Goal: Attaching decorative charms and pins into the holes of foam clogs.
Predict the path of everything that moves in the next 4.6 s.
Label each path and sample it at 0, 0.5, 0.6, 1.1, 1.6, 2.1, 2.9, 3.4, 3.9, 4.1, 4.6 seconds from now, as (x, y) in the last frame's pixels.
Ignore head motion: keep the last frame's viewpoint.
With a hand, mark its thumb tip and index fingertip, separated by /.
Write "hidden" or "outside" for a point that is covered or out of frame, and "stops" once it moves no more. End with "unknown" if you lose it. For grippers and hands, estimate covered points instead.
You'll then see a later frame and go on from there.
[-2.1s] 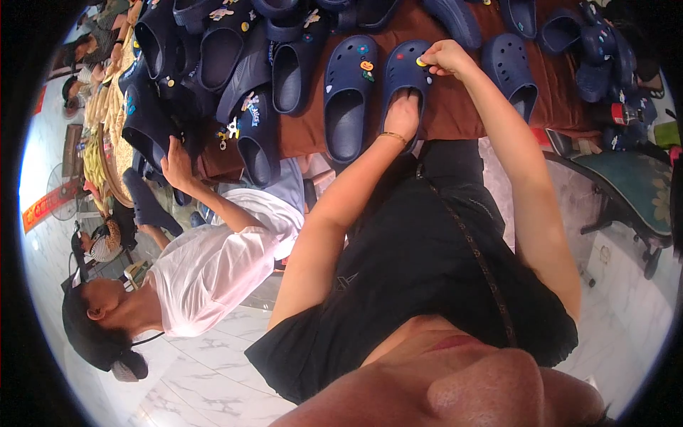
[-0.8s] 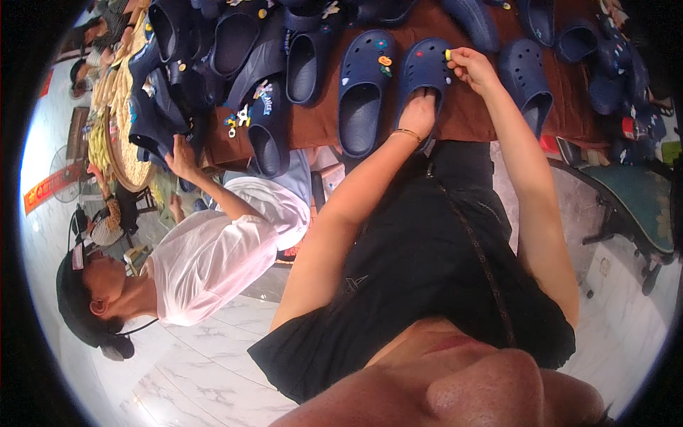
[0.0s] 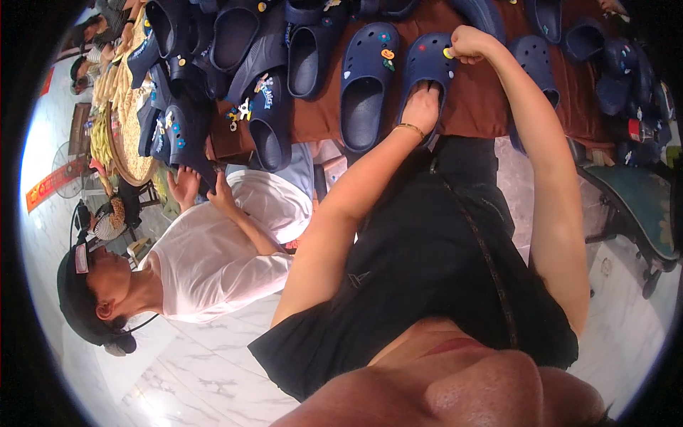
plain navy clog: (535, 77) (535, 77) (535, 77) (535, 77) (535, 77) (535, 77) (528, 89) (585, 63) stops
small navy clog: (478, 15) (478, 15) (478, 15) (478, 15) (478, 15) (478, 15) (478, 15) (478, 15) (499, 30) (519, 59) (513, 63)
right hand: (454, 55)/(462, 59) (455, 54)/(458, 55) (453, 53)/(451, 49) (452, 56)/(453, 51) (455, 58)/(458, 53) (450, 55)/(450, 50) (544, 112)/(548, 115) (520, 32)/(539, 19) (543, 54)/(536, 50) (570, 69)/(558, 57) (540, 28)/(540, 15)

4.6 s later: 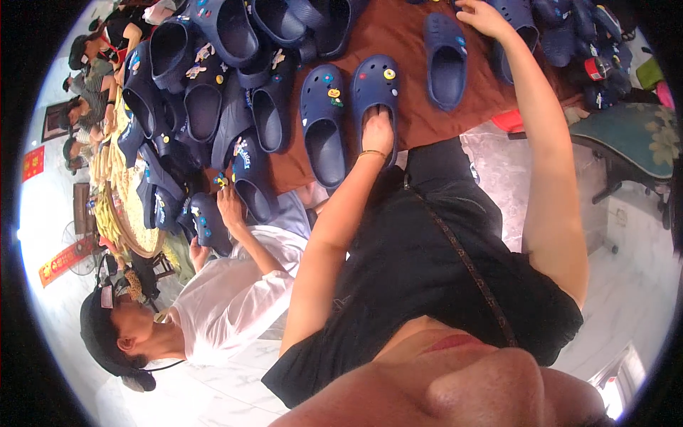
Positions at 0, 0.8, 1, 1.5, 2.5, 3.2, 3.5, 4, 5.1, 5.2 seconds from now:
small navy clog: (446, 60) (433, 57) (432, 58) (423, 51) (423, 51) (428, 59) (427, 59) (423, 62) (416, 63) (416, 63)
blue flower charm: (460, 41) (433, 37) (429, 36) (404, 56) (356, 99) stops
small pink and blue charm: (463, 50) hidden hidden hidden hidden (438, 47) (435, 44) (443, 56) (368, 69) (368, 69)
right hand: (457, 15)/(454, 3) (434, 30)/(444, 26) (433, 35)/(447, 34) (371, 78)/(375, 75) (372, 86)/(385, 79) (444, 44)/(453, 50) (443, 43)/(451, 48) (449, 57)/(447, 60) (391, 66)/(383, 63) (393, 68)/(382, 63)

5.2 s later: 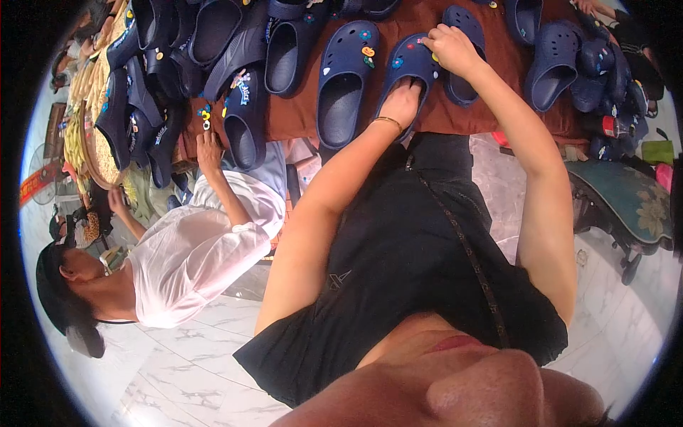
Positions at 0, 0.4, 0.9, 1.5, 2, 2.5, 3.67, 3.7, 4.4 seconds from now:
navy clog with round yellow and red charms: (409, 77) (410, 76) (414, 75) (408, 74) (401, 70) outside hidden hidden hidden
brown tablecloth: (446, 112) (446, 112) (446, 112) (446, 112) (446, 112) (446, 112) (405, 87) stops
left hand: (415, 95)/(418, 88) (416, 94)/(418, 85) (417, 93)/(420, 85) (415, 93)/(418, 86) (407, 109)/(402, 98) outside (339, 124)/(345, 121) (338, 124)/(344, 120) (334, 115)/(340, 109)
right hand: (436, 49)/(427, 41) (433, 51)/(429, 46) (446, 42)/(438, 35) (410, 121)/(423, 113) (434, 95)/(427, 92) (437, 102)/(429, 99) (483, 120)/(477, 111) (485, 118)/(478, 108) (489, 101)/(488, 96)

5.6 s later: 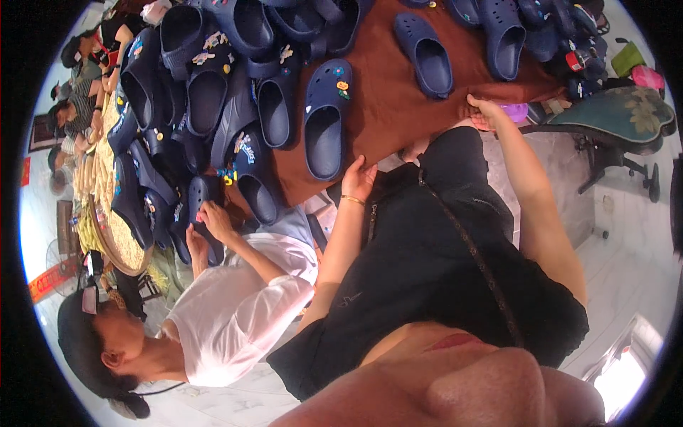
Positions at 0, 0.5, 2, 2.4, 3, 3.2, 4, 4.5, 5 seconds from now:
brown tablecloth: (386, 101) (390, 105) (385, 87) stops
left hand: (363, 158)/(363, 155) (363, 156)/(364, 152) (355, 216)/(355, 216) (379, 224)/(382, 226) (383, 208)/(385, 209) (344, 193)/(344, 193) (455, 145)/(456, 121) (449, 154)/(455, 144) (435, 162)/(435, 152)
right hand: (467, 97)/(471, 110) (468, 95)/(465, 97) (430, 251)/(430, 247) (512, 111)/(509, 122) (443, 167)/(442, 166) (452, 157)/(451, 155) (451, 108)/(456, 117) stops

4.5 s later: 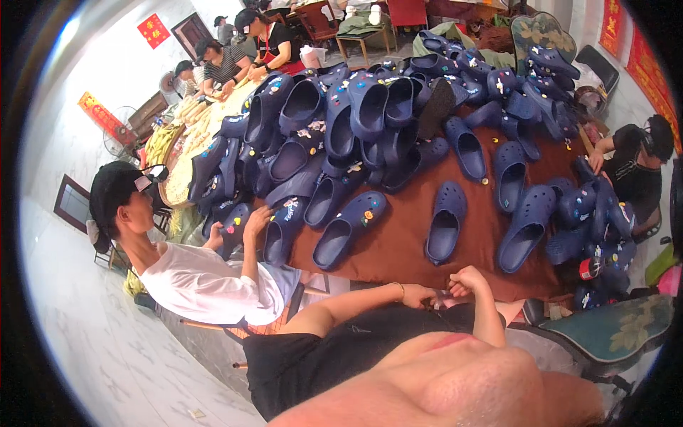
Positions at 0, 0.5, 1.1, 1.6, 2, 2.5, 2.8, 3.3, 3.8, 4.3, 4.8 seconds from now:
navy clog with smiley flower charm: (348, 228) (348, 228) (348, 228) (348, 228) (350, 221) (351, 221) (352, 221) (352, 221) (349, 221) (360, 221) (408, 83)
small navy clog: (446, 221) (446, 221) (446, 221) (446, 221) (446, 221) (448, 224) (451, 224) (368, 90) (334, 98) stops
left hand: (425, 309)/(435, 305) (412, 310)/(419, 304) (342, 318)/(344, 315) (369, 247)/(367, 231) (375, 228)/(370, 206) (366, 226)/(360, 203) (368, 225)/(361, 203) (372, 225)/(363, 204) (372, 223)/(363, 200) (370, 230)/(360, 234) (407, 101)/(395, 103)
right hand: (452, 278)/(452, 287) (450, 280)/(450, 289) (448, 277)/(447, 290) (448, 276)/(449, 291) (454, 259)/(457, 265) (450, 242)/(464, 245) (456, 242)/(465, 238) (389, 85)/(393, 92) (444, 222)/(444, 223) (462, 237)/(462, 235) (462, 237)/(462, 236)

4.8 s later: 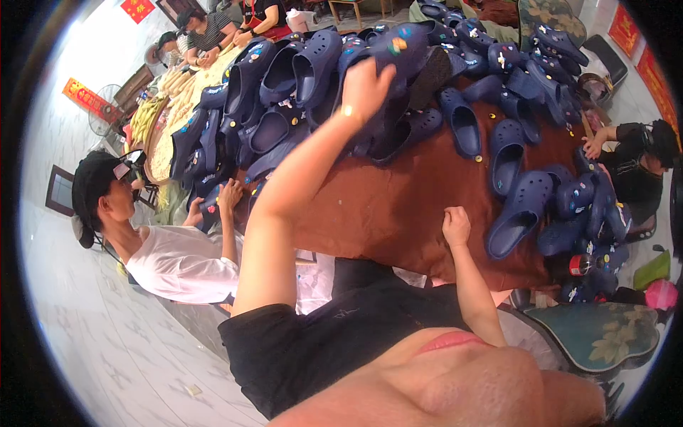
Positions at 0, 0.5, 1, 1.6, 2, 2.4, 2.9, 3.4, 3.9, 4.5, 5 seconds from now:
navy clog with smiley flower charm: (391, 53) (410, 71) (391, 33) (413, 33) stops
small navy clog: (316, 66) (316, 66) (316, 66) (316, 66) (315, 66) (316, 67) (317, 63) (313, 61) (390, 141) (408, 202) (417, 203)
left hand: (394, 70)/(381, 72) (404, 104)/(394, 83) (396, 50)/(389, 45) (383, 62)/(380, 36) (302, 69)/(279, 66) (315, 75)/(304, 73) (313, 76)/(306, 73) (309, 67)/(301, 65) (371, 138)/(370, 140) (412, 224)/(415, 208) (422, 218)/(421, 216)

